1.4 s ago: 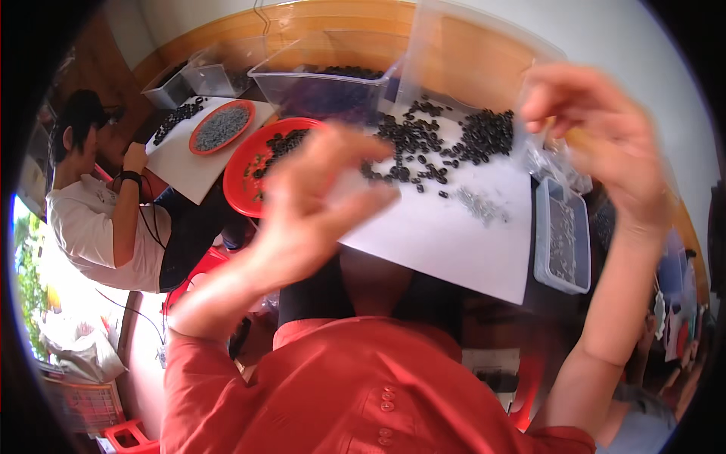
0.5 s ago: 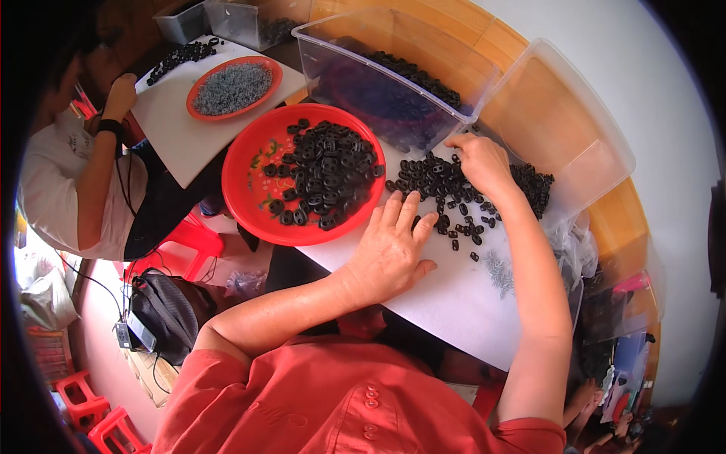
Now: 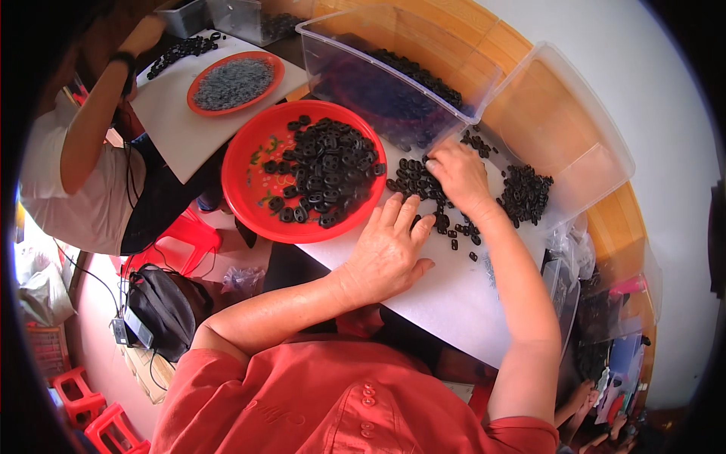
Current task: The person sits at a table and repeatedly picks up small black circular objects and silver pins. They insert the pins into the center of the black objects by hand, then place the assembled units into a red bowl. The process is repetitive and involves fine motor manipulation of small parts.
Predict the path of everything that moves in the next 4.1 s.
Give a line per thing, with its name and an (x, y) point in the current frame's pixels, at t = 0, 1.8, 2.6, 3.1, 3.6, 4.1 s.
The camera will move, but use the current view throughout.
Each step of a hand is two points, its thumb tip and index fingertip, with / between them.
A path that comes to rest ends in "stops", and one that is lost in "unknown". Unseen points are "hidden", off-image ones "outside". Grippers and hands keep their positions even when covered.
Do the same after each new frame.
left hand: (424, 261)/(431, 216) (404, 261)/(413, 257) (349, 162)/(360, 152) (241, 175)/(220, 150) (246, 184)/(228, 164) (441, 264)/(452, 261)
right hand: (435, 162)/(433, 157) (439, 188)/(447, 175) (434, 283)/(446, 291) (442, 285)/(457, 296) (431, 333)/(446, 327) (485, 336)/(484, 341)

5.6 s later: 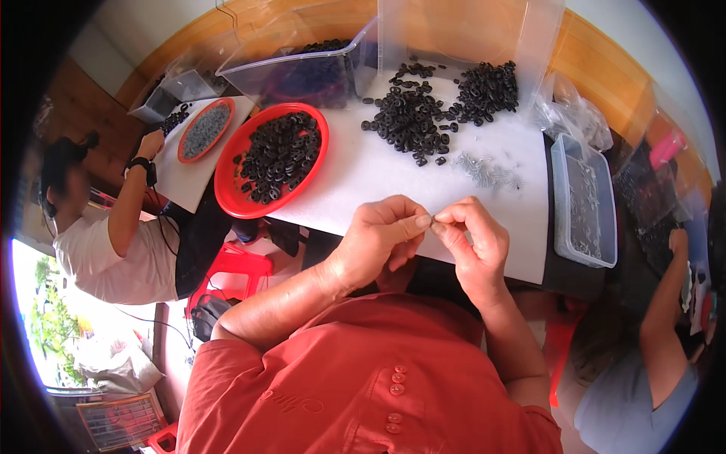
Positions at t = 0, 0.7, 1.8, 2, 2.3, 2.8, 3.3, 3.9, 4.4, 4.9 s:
small black slotted oval part: hidden hidden (424, 192) (413, 191) (410, 195) (409, 192) (408, 190) (408, 200) (408, 201) (417, 202)
small silver pin: (433, 219) (459, 214) (427, 187) (420, 190) (412, 192) (415, 190) (414, 188) (410, 200) (410, 201) (419, 201)
left hand: (423, 217)/(424, 226) (430, 143)/(432, 138) (418, 189)/(422, 195) (407, 190)/(411, 195) (405, 195)/(408, 198) (403, 194)/(407, 196) (403, 192)/(406, 197) (404, 205)/(403, 205) (399, 206)/(403, 201) (407, 195)/(411, 206)
right hand: (442, 220)/(448, 219) (462, 217)/(469, 216) (432, 188)/(438, 189) (426, 192)/(430, 190) (419, 194)/(422, 192) (423, 190)/(424, 189) (422, 187)/(424, 187) (419, 197)/(419, 197) (418, 199)/(420, 200) (428, 200)/(429, 197)

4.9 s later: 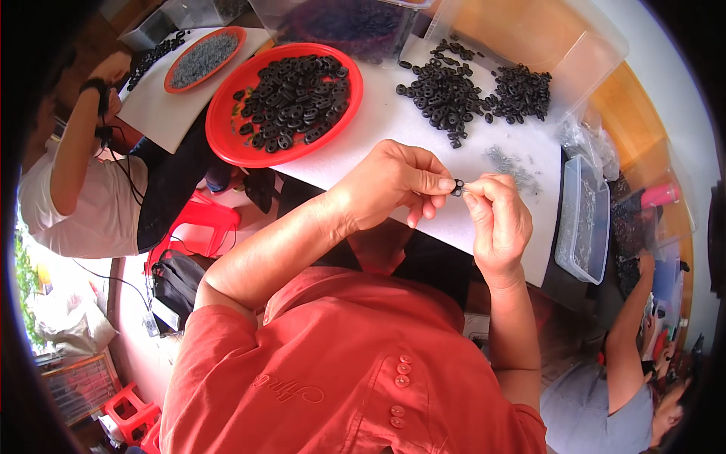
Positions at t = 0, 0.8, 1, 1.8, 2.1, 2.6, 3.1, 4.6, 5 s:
small black slotted oval part: (457, 187) (437, 174) (432, 195) (431, 212) (440, 204) (443, 169) (440, 172) (429, 154) (433, 154)
small black oval cap: hidden hidden hidden hidden hidden hidden (447, 117) (450, 149) (442, 150)
small silver pin: (463, 188) hidden hidden (439, 214) (445, 205) (447, 188) (449, 172) hidden hidden
left hand: (450, 178)/(448, 190) (431, 173)/(432, 179) (426, 191)/(427, 197) (423, 207)/(427, 212) (437, 202)/(435, 208) (440, 168)/(437, 176) (435, 174)/(435, 179) (428, 155)/(428, 160) (431, 156)/(431, 159)
right hand: (472, 189)/(475, 187) (459, 256)/(463, 255) (465, 246)/(468, 246) (450, 213)/(455, 213) (455, 203)/(458, 202) (473, 129)/(476, 126) (451, 125)/(454, 115) (457, 151)/(455, 144) (451, 153)/(449, 145)

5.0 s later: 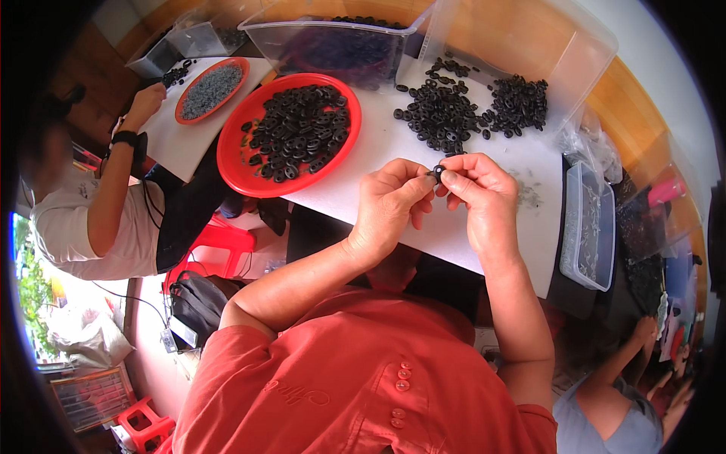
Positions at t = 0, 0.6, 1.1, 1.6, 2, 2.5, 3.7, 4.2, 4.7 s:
small black slotted oval part: (431, 176) (438, 192) (443, 202) (444, 205) (446, 203) (447, 210) hidden hidden hidden
small black oval cap: (439, 171) (443, 187) (448, 196) (449, 201) (449, 199) (449, 207) hidden hidden hidden
left hand: (429, 178)/(430, 181) (440, 202)/(440, 177) (447, 217)/(451, 189) (445, 217)/(449, 196) (449, 219)/(453, 197) (453, 224)/(451, 202) (470, 175)/(473, 172) (471, 176)/(471, 172) (476, 214)/(473, 219)
right hand: (448, 174)/(447, 167) (454, 182)/(455, 174) (458, 191)/(454, 202) (459, 194)/(453, 205) (460, 194)/(452, 205) (460, 198)/(450, 210) (535, 194)/(527, 197) (524, 202)/(521, 202) (487, 220)/(494, 215)

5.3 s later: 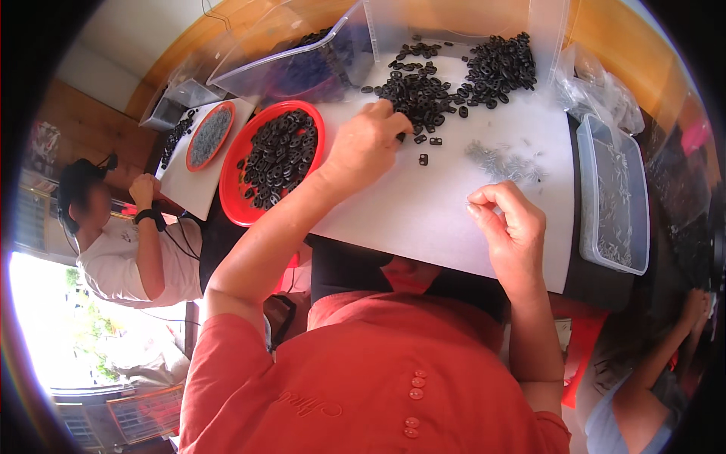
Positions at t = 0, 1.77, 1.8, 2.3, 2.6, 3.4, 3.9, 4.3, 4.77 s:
small black slotted oval part: (400, 136) (430, 190) (428, 189) (422, 193) (422, 189) (422, 196) (421, 196) (420, 197) (397, 190)
small silver pin: (467, 204) (435, 187) (433, 187) (423, 195) (426, 190) (424, 196) (429, 194) (425, 194) (405, 189)
left hand: (403, 140)/(406, 129) (422, 190)/(425, 193) (421, 190)/(424, 192) (418, 195)/(419, 195) (414, 190)/(420, 189) (418, 195)/(421, 199) (415, 200)/(419, 198) (415, 199)/(420, 201) (395, 193)/(399, 197)
right hand: (476, 207)/(482, 203) (442, 188)/(442, 184) (441, 189)/(441, 184) (434, 188)/(433, 191) (434, 190)/(436, 188) (434, 194)/(435, 194) (436, 194)/(438, 190) (429, 192)/(436, 194) (417, 137)/(419, 133)

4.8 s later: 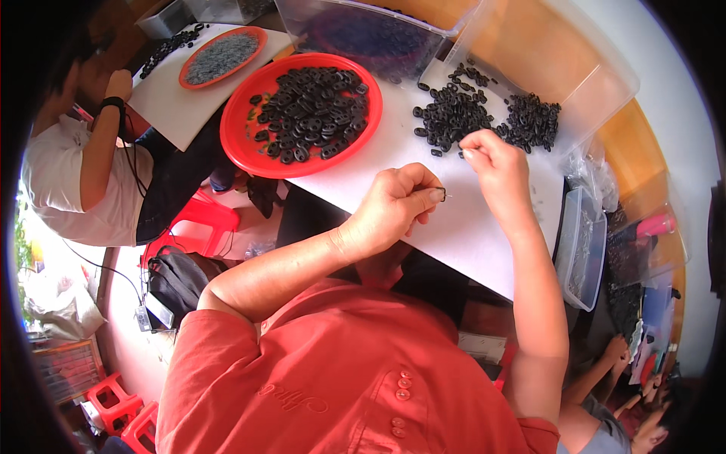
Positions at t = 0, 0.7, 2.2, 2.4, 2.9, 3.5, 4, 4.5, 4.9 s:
small black slotted oval part: (441, 194) (438, 194) (453, 177) (454, 177) (453, 177) (458, 186) (456, 198) (442, 206) (335, 83)
small black oval cap: (462, 154) (459, 182) (469, 177) (469, 176) (462, 177) (463, 183) (459, 196) (445, 203) (338, 82)
left hand: (441, 196)/(438, 200) (434, 191)/(433, 198) (453, 179)/(449, 184) (453, 178)/(451, 183) (453, 177)/(451, 184) (461, 198)/(461, 171) (461, 214)/(463, 189) (449, 218)/(443, 201) (344, 109)/(355, 82)
right hand: (465, 153)/(466, 150) (468, 180)/(466, 176) (479, 176)/(474, 171) (478, 176)/(473, 170) (472, 178)/(470, 173) (476, 181)/(469, 185) (471, 192)/(460, 198) (455, 197)/(444, 212) (506, 193)/(503, 195)

